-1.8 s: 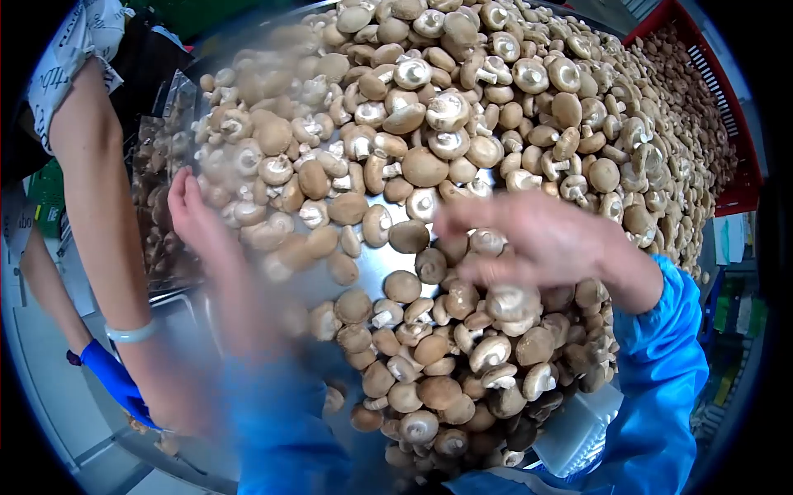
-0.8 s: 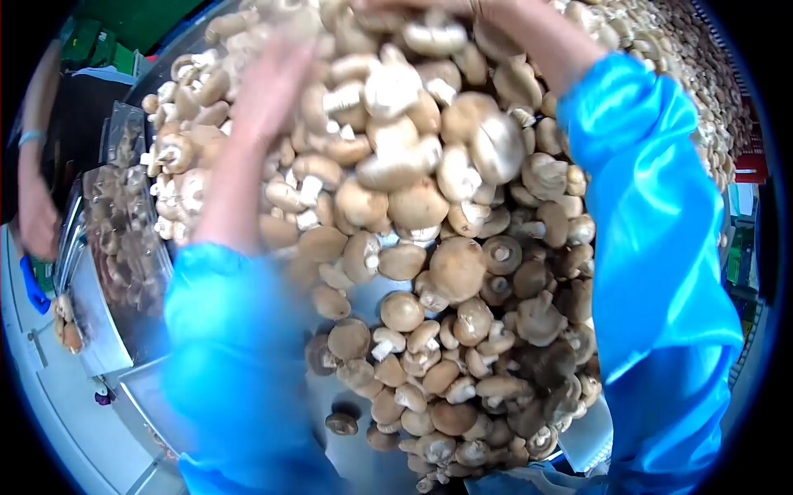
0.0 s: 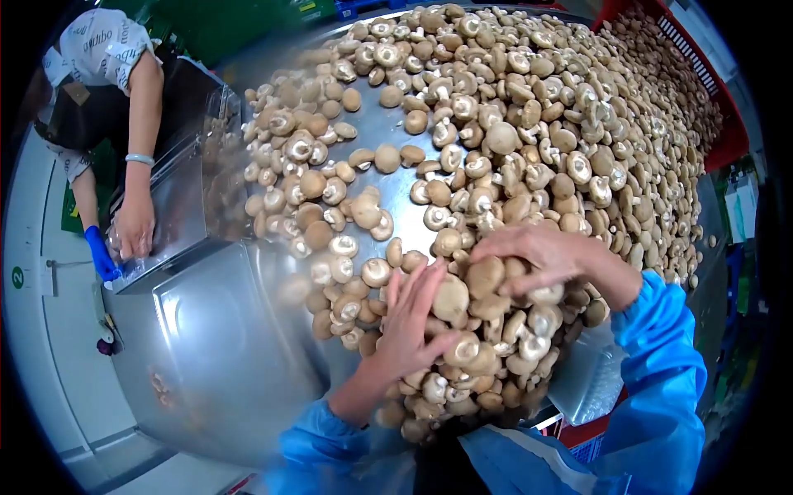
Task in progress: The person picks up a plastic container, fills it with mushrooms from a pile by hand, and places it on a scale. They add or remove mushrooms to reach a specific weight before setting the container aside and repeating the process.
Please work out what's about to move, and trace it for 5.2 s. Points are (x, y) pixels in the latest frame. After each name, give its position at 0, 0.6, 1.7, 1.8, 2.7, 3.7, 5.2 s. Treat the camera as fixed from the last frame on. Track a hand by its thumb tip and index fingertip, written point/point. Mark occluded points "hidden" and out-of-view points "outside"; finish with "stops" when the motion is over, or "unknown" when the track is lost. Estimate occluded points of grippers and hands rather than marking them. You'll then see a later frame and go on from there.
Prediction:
clear plastic container: hidden hidden hidden hidden outside (426, 388) (222, 356)
bunch of brown mushrooms: (477, 303) (458, 289) (482, 303) stops
left hand: (459, 330)/(441, 266) (285, 150)/(264, 145) (424, 462)/(440, 452) (415, 452)/(433, 447) (371, 493)/(366, 470) (382, 381)/(391, 370) (211, 364)/(210, 351)
right hand: (506, 292)/(476, 253) (514, 278)/(496, 242) (581, 409)/(622, 396) (579, 409)/(618, 399) outside/(403, 493) (457, 408)/(454, 395) (315, 392)/(320, 378)

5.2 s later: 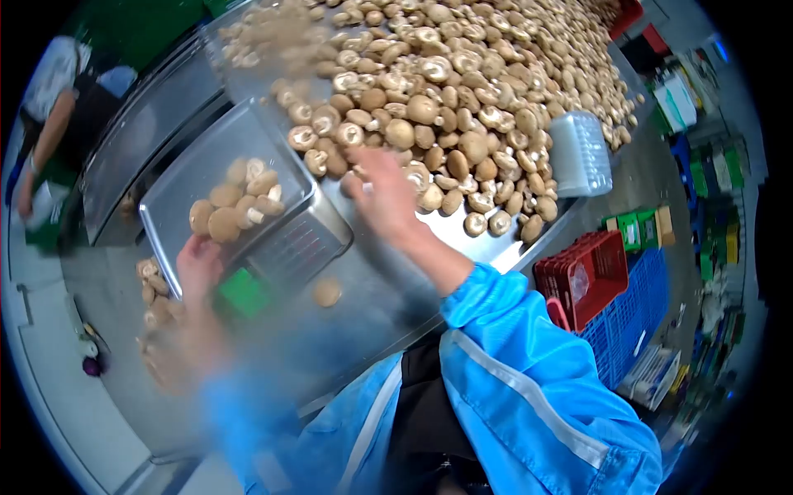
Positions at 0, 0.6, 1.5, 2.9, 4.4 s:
clear plastic container: (235, 203) (219, 216) (219, 216) (239, 196) (240, 195)
left hand: (216, 247)/(213, 233) (183, 276)/(166, 263) (340, 307)/(321, 282) (267, 218)/(216, 183) (446, 276)/(438, 232)
right hand: (355, 182)/(358, 156) (395, 218)/(393, 195) (237, 209)/(216, 182) (245, 168)/(248, 142) (551, 222)/(565, 207)

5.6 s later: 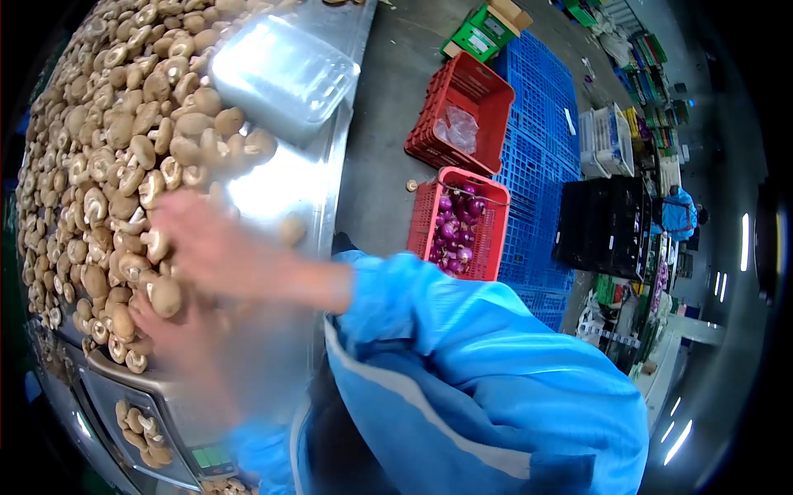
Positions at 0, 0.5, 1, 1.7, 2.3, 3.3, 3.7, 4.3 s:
clear plastic container: hidden hidden (242, 78) (265, 410) (169, 318) (236, 417) (236, 436) (236, 436)
brown mushroom: hidden hidden hidden hidden hidden (265, 361) (265, 361) (235, 365)
left hand: (185, 297)/(140, 294) (265, 312)/(227, 292) (261, 340)/(227, 329) (270, 400)/(276, 392) (186, 319)/(188, 311) (260, 403)/(240, 396) (259, 416)/(232, 411) (220, 399)/(213, 400)
right hand: (181, 257)/(154, 221) (273, 105)/(293, 37) (271, 105)/(283, 42) (304, 346)/(301, 331) (215, 259)/(216, 268) (285, 345)/(281, 335) (246, 347)/(236, 332) (250, 377)/(231, 369)

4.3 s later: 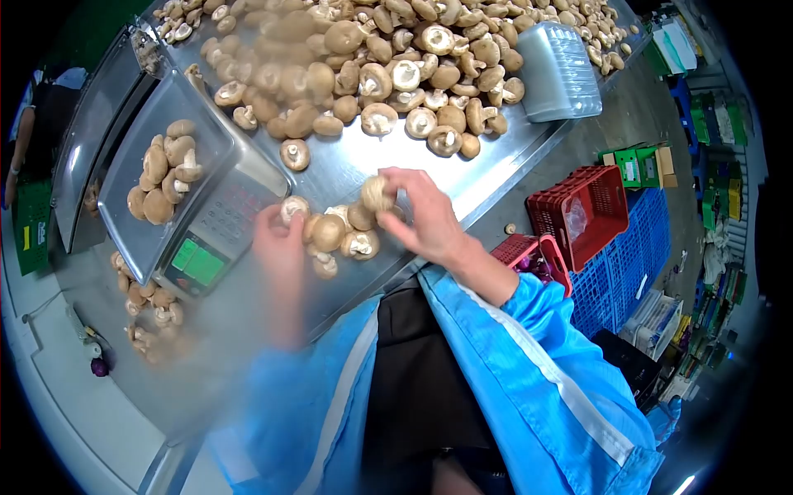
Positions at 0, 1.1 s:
brown mushroom: (377, 193) (400, 238)
left hand: (298, 215)/(284, 211) (330, 252)/(324, 220)
right hand: (384, 213)/(387, 187) (391, 249)/(395, 218)

